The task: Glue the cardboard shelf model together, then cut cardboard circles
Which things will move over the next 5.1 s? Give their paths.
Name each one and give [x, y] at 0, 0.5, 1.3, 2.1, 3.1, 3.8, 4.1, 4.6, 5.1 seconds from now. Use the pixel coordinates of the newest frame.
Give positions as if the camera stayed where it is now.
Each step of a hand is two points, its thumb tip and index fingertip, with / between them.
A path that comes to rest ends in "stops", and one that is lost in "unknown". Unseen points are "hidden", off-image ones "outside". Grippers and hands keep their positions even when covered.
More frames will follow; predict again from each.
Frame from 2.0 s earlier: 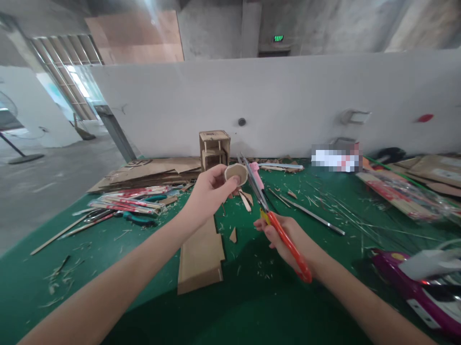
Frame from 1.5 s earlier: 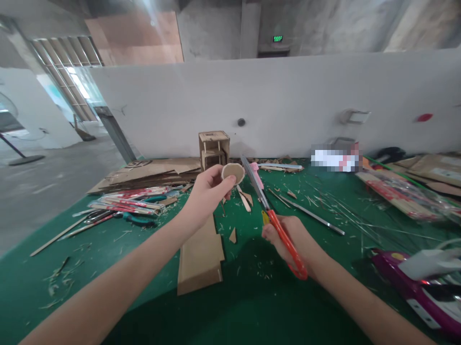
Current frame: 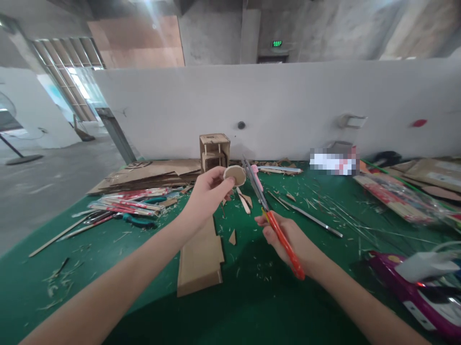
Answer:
red and yellow handled scissors: [268, 213] [267, 212] [276, 205] [271, 208] [271, 208] [274, 206] [274, 206] [269, 209] [265, 211]
left hand: [236, 177]/[238, 180] [238, 181]/[235, 182] [235, 179]/[233, 180] [230, 173]/[225, 176] [227, 165]/[234, 171] [241, 187]/[236, 168] [242, 190]/[239, 165] [243, 188]/[234, 165] [249, 191]/[233, 181]
right hand: [260, 225]/[258, 226] [259, 226]/[257, 226] [272, 207]/[258, 219] [260, 218]/[261, 214] [261, 218]/[261, 216] [265, 212]/[261, 214] [264, 213]/[260, 215] [262, 218]/[259, 219] [255, 225]/[257, 220]

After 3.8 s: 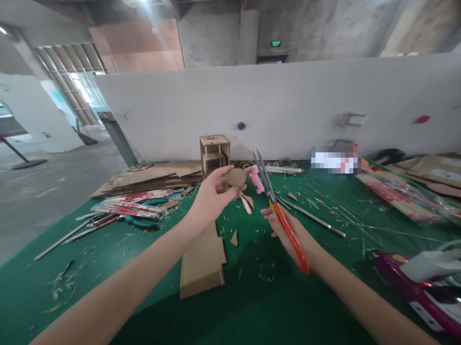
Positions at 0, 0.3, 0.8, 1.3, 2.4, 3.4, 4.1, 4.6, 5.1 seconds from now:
red and yellow handled scissors: [275, 206] [275, 206] [271, 209] [266, 211] [275, 206] [260, 232] [285, 257] stops
small cardboard disc: [236, 177] [240, 179] [237, 173] [238, 179] [204, 225] [198, 231] [231, 191] [237, 193] [231, 210]
notched cardboard sheet: [202, 260] [202, 260] [202, 260] [202, 260] [202, 260] [214, 274] [248, 222] [251, 227] [261, 238]
left hand: [242, 187]/[237, 169] [243, 190]/[239, 165] [244, 188]/[235, 166] [250, 192]/[233, 181] [204, 226]/[204, 223] [200, 234]/[199, 227] [234, 196]/[235, 182] [241, 193]/[243, 176] [240, 215]/[237, 211]
right hand: [266, 213]/[262, 214] [266, 213]/[262, 215] [263, 219]/[261, 219] [257, 225]/[259, 221] [267, 212]/[263, 218] [271, 241]/[275, 241] [242, 194]/[241, 188] [246, 196]/[244, 190] unknown

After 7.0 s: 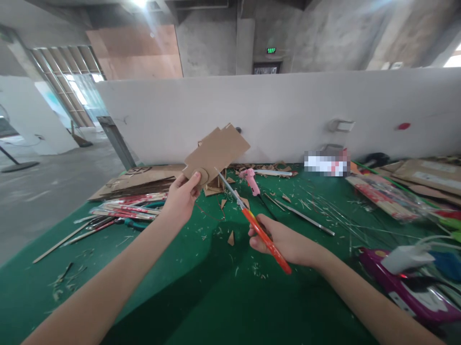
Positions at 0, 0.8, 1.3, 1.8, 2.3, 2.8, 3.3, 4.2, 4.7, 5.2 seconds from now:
red and yellow handled scissors: [250, 217] [251, 218] [251, 222] [254, 222] [255, 223] [261, 223] [258, 223] [265, 220] [259, 223] [259, 224]
small cardboard disc: [200, 177] [213, 184] [215, 184] [215, 183] [217, 184] [226, 189] [223, 189] [223, 188] [220, 187] [225, 193]
notched cardboard sheet: [218, 153] [235, 158] [239, 156] [241, 154] [245, 156] [255, 158] [249, 162] [238, 215] stops
small angular cardboard piece: hidden hidden hidden hidden hidden hidden hidden [217, 171] [218, 172] [225, 176]
left hand: [203, 173]/[197, 172] [216, 179]/[212, 179] [217, 179]/[214, 180] [216, 179]/[215, 180] [220, 180]/[219, 179] [227, 184]/[227, 182] [225, 184]/[226, 181] [225, 183]/[226, 179] [224, 182]/[212, 175] [229, 187]/[218, 187]
right hand: [246, 246]/[254, 236] [242, 230]/[259, 238] [246, 239]/[260, 241] [246, 238]/[257, 241] [249, 238]/[256, 244] [249, 234]/[269, 243] [254, 235]/[252, 243] [256, 228]/[265, 249] [254, 240]/[254, 245] [250, 235]/[259, 243]

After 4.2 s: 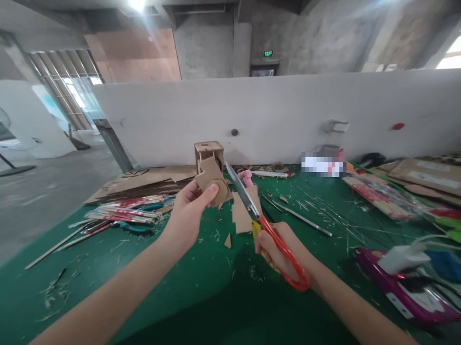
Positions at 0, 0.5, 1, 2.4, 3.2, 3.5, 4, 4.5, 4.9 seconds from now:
red and yellow handled scissors: [261, 222] [254, 225] [255, 226] [262, 219] [266, 215] [266, 216] [280, 213] [287, 215] [280, 212]
small cardboard disc: [218, 191] [215, 190] [220, 195] [215, 192] [211, 188] [222, 195] [244, 223] [247, 223] [239, 218]
small angular cardboard piece: [211, 173] [213, 175] [220, 178] [216, 176] [210, 173] [222, 179] [245, 208] [248, 208] [242, 204]
left hand: [219, 185]/[221, 181] [218, 184]/[207, 177] [224, 189]/[213, 189] [217, 187]/[208, 183] [213, 183]/[201, 179] [223, 191]/[215, 188] [249, 219]/[248, 211] [254, 224]/[253, 213] [244, 214]/[244, 213]
right hand: [251, 230]/[261, 252] [250, 243]/[250, 248] [245, 238]/[255, 246] [254, 230]/[253, 241] [262, 222]/[250, 233] [255, 225]/[248, 233] [251, 222]/[255, 220] stops

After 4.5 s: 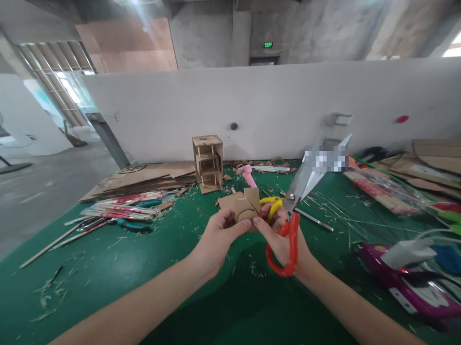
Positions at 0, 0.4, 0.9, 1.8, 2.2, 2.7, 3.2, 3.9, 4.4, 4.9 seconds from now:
red and yellow handled scissors: [289, 210] [281, 208] [262, 217] [260, 219] [261, 221] [259, 220] [255, 216] [256, 223] [257, 221] [257, 219]
small cardboard disc: [248, 219] [239, 214] [202, 176] [218, 189] [219, 190] [218, 190] [219, 194] [218, 197] stops
small angular cardboard piece: [248, 203] [242, 200] [203, 164] [223, 175] [223, 175] [222, 175] [220, 180] [221, 183] [221, 185] [223, 189]
left hand: [255, 220]/[254, 208] [244, 209]/[244, 208] [207, 175]/[208, 175] [225, 187]/[226, 188] [224, 187]/[226, 191] [225, 188]/[227, 191] [224, 190]/[226, 198] [223, 195]/[224, 197] [223, 196]/[225, 199] [226, 198]/[225, 204]
right hand: [254, 216]/[260, 215] [251, 215]/[256, 216] [255, 232]/[263, 237] [249, 230]/[265, 239] [250, 229]/[269, 240] [250, 233]/[263, 240] [246, 225]/[265, 238] [249, 238]/[256, 241] [251, 237]/[263, 238] [250, 229]/[268, 238]

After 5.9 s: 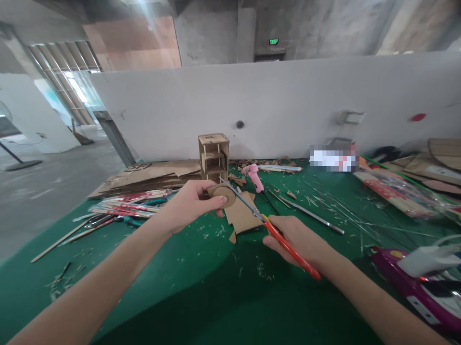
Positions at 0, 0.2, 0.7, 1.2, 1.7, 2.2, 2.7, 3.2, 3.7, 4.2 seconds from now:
red and yellow handled scissors: [267, 223] [267, 222] [272, 216] [274, 213] [276, 210] [274, 209] [278, 208] [283, 209] [281, 211] [269, 211]
small cardboard disc: [223, 196] [223, 197] [223, 197] [246, 225] [249, 220] [252, 226] [251, 220] [246, 214] [249, 219] [224, 190]
small angular cardboard piece: [226, 187] [226, 187] [219, 188] [242, 217] hidden hidden hidden [252, 209] [253, 210] [222, 181]
left hand: [229, 199]/[226, 204] [230, 200]/[228, 205] [230, 201]/[228, 204] [254, 232]/[256, 232] [257, 222]/[256, 224] [259, 232]/[254, 231] [258, 219]/[257, 224] [252, 215]/[251, 221] [255, 218]/[254, 222] [229, 192]/[230, 193]

